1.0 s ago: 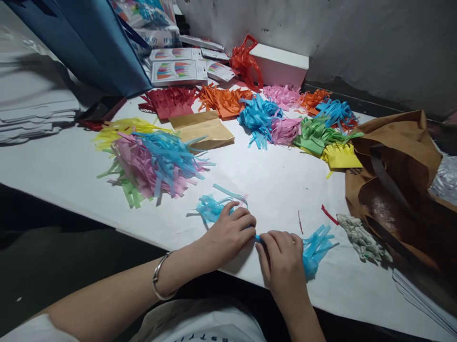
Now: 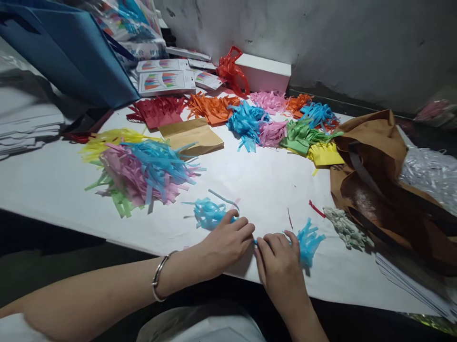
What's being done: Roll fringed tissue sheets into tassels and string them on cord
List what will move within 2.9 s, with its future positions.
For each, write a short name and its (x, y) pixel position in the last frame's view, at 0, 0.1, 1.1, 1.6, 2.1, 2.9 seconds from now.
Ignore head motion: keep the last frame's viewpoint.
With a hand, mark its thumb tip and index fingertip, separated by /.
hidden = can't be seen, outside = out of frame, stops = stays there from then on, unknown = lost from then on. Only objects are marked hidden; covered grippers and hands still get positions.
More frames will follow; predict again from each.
blue fringed tissue tassel: (255, 241) (254, 236) (348, 298) (344, 271) (336, 269) (307, 289)
left hand: (248, 239)/(244, 242) (250, 237)/(250, 242) (349, 280)/(356, 290) (388, 204)/(385, 214) (406, 214)/(415, 219) (311, 250)/(301, 245)
right hand: (261, 245)/(255, 243) (265, 244)/(256, 245) (359, 288)/(363, 278) (370, 263)/(351, 266) (360, 262)/(344, 264) (309, 265)/(300, 263)

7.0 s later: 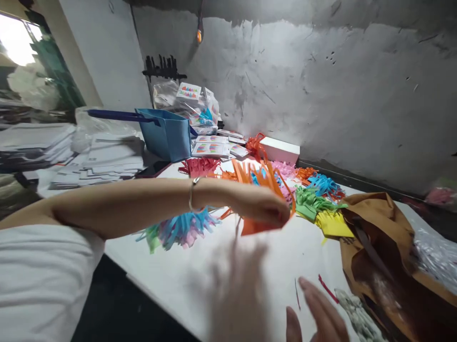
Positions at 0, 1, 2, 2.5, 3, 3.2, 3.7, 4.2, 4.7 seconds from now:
orange fringed tissue sheet: (258, 201) (260, 283) (250, 268) (251, 269) (265, 296) (266, 297) (261, 300) (265, 298) (258, 297)
orange fringed tissue sheet: (258, 205) (261, 288) (254, 267) (256, 266) (267, 296) (271, 295) (263, 294) (251, 300) (251, 300)
left hand: (278, 219)/(277, 225) (228, 279)/(244, 274) (242, 307)/(254, 290) (236, 300)/(247, 300) (246, 313)/(252, 324) (255, 319)/(262, 328) (238, 307)/(245, 316) (243, 277)/(241, 283) (249, 291)/(252, 295)
right hand: (286, 307)/(315, 293) (284, 335)/(263, 313) (234, 317)/(229, 306) unknown

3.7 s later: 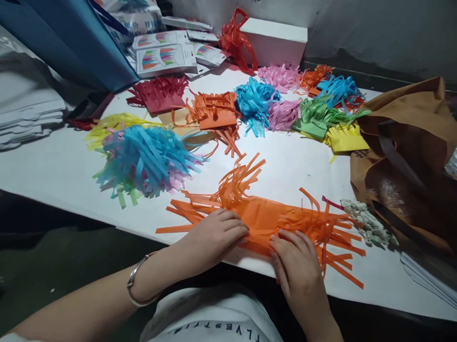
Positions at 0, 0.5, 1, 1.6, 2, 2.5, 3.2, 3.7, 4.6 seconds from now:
orange fringed tissue sheet: (262, 224) (267, 220) (259, 223) (261, 227) (256, 225) (259, 231) (257, 229) (261, 234) (271, 229)
orange fringed tissue sheet: (262, 233) (247, 242) stops
left hand: (239, 234)/(248, 238) (242, 207)/(241, 211) (248, 220)/(252, 221) (245, 217)/(240, 223) (249, 223)/(247, 217) (245, 227)/(244, 232) (249, 225)/(250, 228) (250, 227)/(249, 230) (260, 228)/(252, 233)
right hand: (280, 252)/(270, 244) (287, 216)/(287, 206) (265, 231)/(260, 224) (276, 229)/(277, 239) (264, 235)/(257, 235) (277, 242)/(267, 238) (264, 233)/(258, 239) (276, 243)/(268, 244) (273, 240)/(267, 237)

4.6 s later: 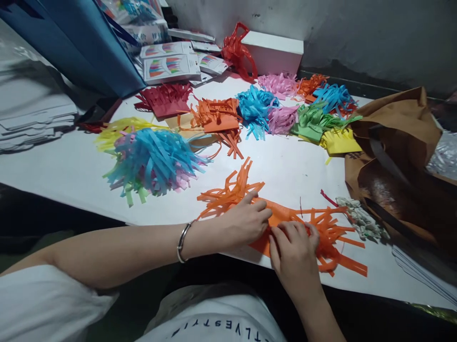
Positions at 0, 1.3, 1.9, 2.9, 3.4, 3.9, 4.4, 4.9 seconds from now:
orange fringed tissue sheet: (271, 224) outside (453, 336) hidden hidden hidden (412, 292) (412, 271)
right hand: (274, 234)/(268, 231) outside/(421, 335) (437, 326)/(431, 304) unknown

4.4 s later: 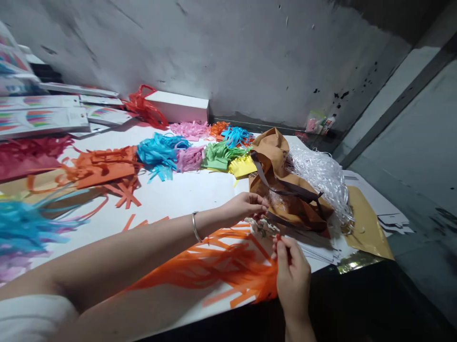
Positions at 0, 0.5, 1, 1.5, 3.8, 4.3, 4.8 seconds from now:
orange fringed tissue sheet: (266, 280) (271, 261) (274, 267) (225, 286) outside outside outside
left hand: (274, 211)/(268, 210) (279, 213)/(275, 211) (266, 213)/(260, 214) (211, 253)/(218, 252) (35, 253)/(44, 238) (137, 278)/(151, 279) (136, 281)/(153, 280)
right hand: (278, 245)/(272, 244) (277, 214)/(273, 214) (279, 225)/(275, 220) (220, 260)/(214, 259) (239, 276)/(237, 280) (232, 284)/(229, 282) (237, 276)/(236, 281)

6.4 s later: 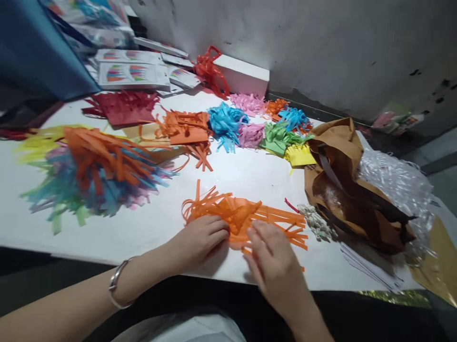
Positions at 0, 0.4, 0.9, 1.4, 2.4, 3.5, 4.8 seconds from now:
orange fringed tissue sheet: (239, 220) (229, 222) (229, 223) (230, 232) (235, 229) (227, 236) (219, 243)
left hand: (227, 238)/(230, 243) (219, 212)/(221, 202) (220, 248)/(230, 245) (220, 229)/(216, 236) (232, 237)/(231, 224) (225, 238)/(224, 233) (219, 241)/(218, 248)
right hand: (254, 249)/(251, 229) (247, 250)/(237, 241) (234, 254)/(231, 245) (245, 236)/(243, 240) (240, 244)/(234, 243) (236, 243)/(232, 243) (228, 246)/(225, 252)

